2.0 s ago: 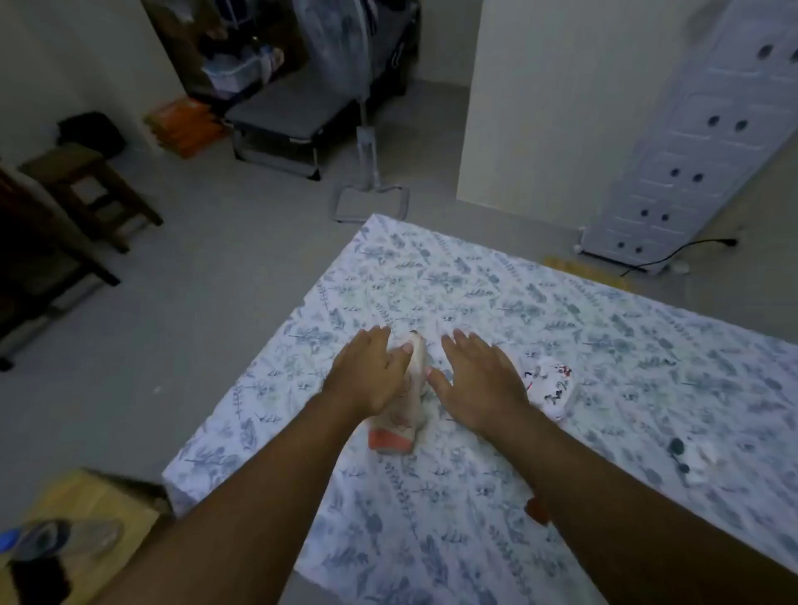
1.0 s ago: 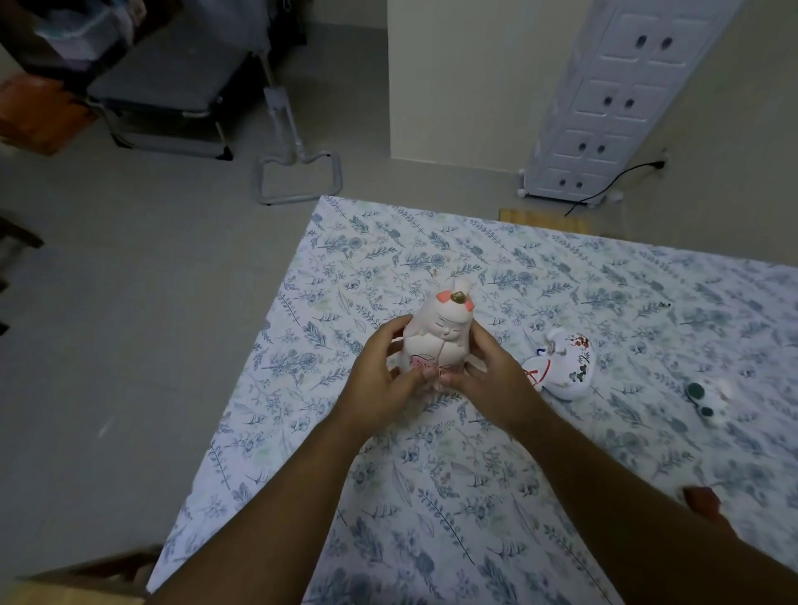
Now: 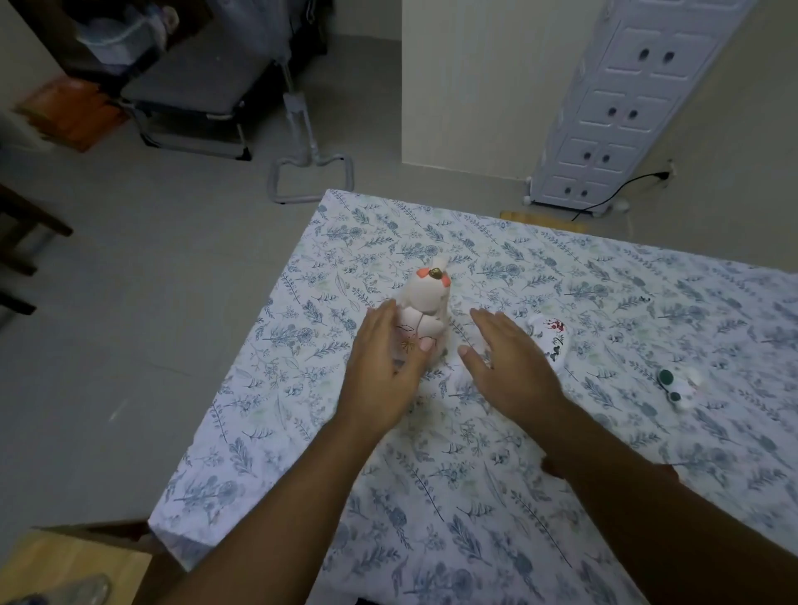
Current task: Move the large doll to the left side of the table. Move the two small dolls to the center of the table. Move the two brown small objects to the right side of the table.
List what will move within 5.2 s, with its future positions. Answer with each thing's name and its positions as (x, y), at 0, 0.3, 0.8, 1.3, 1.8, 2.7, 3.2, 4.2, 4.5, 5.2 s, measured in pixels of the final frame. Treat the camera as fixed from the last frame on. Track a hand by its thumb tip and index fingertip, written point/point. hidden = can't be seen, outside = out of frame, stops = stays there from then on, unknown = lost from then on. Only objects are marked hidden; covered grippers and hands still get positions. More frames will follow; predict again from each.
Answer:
white rabbit figurine with purple bow: (550, 341) (550, 341) (550, 341) (556, 343) (569, 359) (574, 369) (549, 363) stops
tiny white ceramic figurine: (680, 387) (680, 387) (680, 387) (685, 375) (624, 371) (628, 390) stops
small brown wooden peg figure: (550, 467) (550, 467) (550, 467) (550, 467) (550, 467) (550, 467) (558, 442) (698, 413) (698, 407) (692, 408)
small brown wooden peg figure: (668, 472) (668, 472) (668, 472) (668, 472) (668, 472) (668, 472) (670, 481) (757, 425) (749, 417) (732, 421)
left hand: (427, 335)/(400, 298) (535, 384)/(497, 339) (604, 383)/(568, 350) (571, 342)/(532, 336) (563, 373)/(565, 334) (575, 385)/(576, 334) (588, 453)/(560, 420) (713, 430)/(711, 413) stops
right hand: (463, 345)/(476, 307) (574, 383)/(586, 342) (680, 404)/(691, 377) (670, 376)/(689, 363) (613, 391)/(617, 358) (623, 411)/(629, 372) (658, 487)/(682, 464) (751, 441)/(763, 413) (733, 435)/(748, 403) (721, 434)/(723, 406)

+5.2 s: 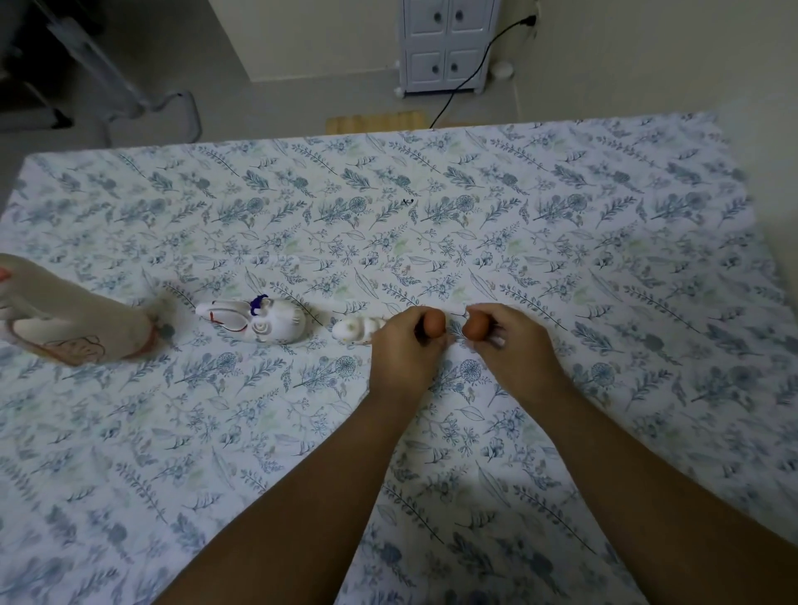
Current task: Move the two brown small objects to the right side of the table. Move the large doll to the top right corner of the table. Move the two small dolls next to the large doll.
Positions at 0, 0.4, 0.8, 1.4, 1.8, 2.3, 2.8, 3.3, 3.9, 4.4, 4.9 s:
large white and pink ceramic doll: (69, 319) (69, 319) (69, 319) (69, 319) (69, 319) (47, 313) (89, 237) (682, 163) (780, 172) (765, 174) (765, 174)
left hand: (450, 340)/(443, 324) (444, 339)/(441, 330) (440, 340)/(425, 299) (173, 377)/(151, 324) outside outside outside (686, 112)/(725, 84) (784, 126)/outside (758, 122)/(756, 105) (430, 240)/(424, 206)
right hand: (470, 344)/(467, 313) (471, 343)/(466, 324) (461, 348)/(477, 293) (227, 355)/(243, 297) (26, 362)/(74, 275) (5, 360)/(9, 284) outside/(28, 167) (670, 201)/outside (750, 191)/outside (764, 198)/outside (481, 268)/(507, 226)

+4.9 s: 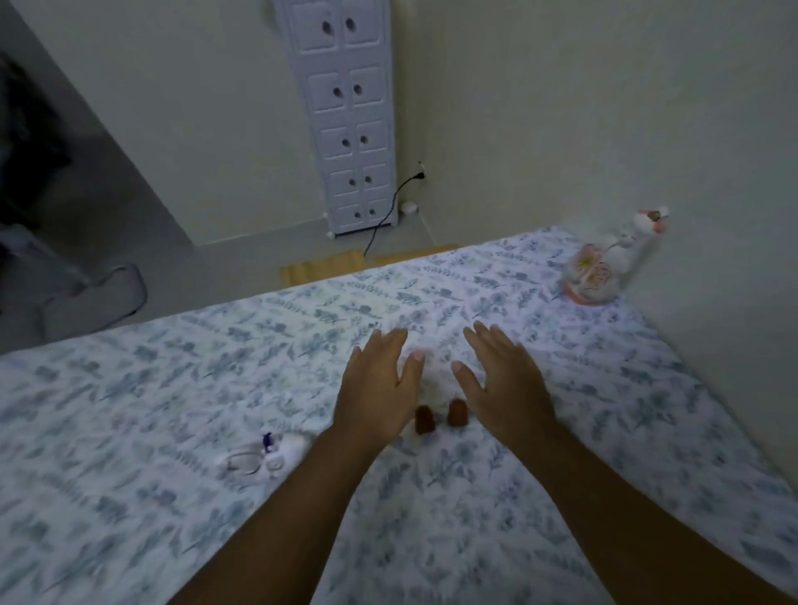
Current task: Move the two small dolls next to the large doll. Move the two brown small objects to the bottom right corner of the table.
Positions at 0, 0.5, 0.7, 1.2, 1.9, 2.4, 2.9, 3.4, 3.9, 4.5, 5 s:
white rabbit figurine with purple bow: (266, 455) (281, 455) (280, 455) (421, 352) (632, 329) (622, 331) stops
tiny white ceramic figurine: hidden (348, 442) (345, 441) (479, 364) (649, 370) (645, 375) (634, 383) stops
small brown wooden peg figure: (425, 419) (425, 419) (425, 419) (425, 419) (425, 419) (425, 419) (425, 419) (425, 419) (484, 418) (689, 433) (678, 431)
small brown wooden peg figure: (458, 413) (458, 413) (458, 413) (458, 413) (458, 413) (458, 413) (458, 413) (458, 413) (532, 422) (712, 462) (715, 474)
left hand: (411, 354)/(397, 330) (266, 480)/(262, 428) (257, 473)/(264, 447) (428, 372)/(415, 345) (632, 340)/(622, 323) (628, 349)/(612, 325) (609, 345)/(579, 314) (453, 424)/(435, 386) (489, 432)/(492, 414) (689, 444)/(700, 418) (683, 448)/(689, 432)
right hand: (450, 365)/(459, 331) (336, 457)/(347, 427) (335, 457)/(340, 428) (479, 377)/(483, 348) (641, 373)/(647, 351) (626, 380)/(643, 363) (617, 390)/(641, 360) (477, 440)/(480, 390) (516, 432)/(528, 406) (699, 463)/(710, 449) (699, 476)/(712, 467)

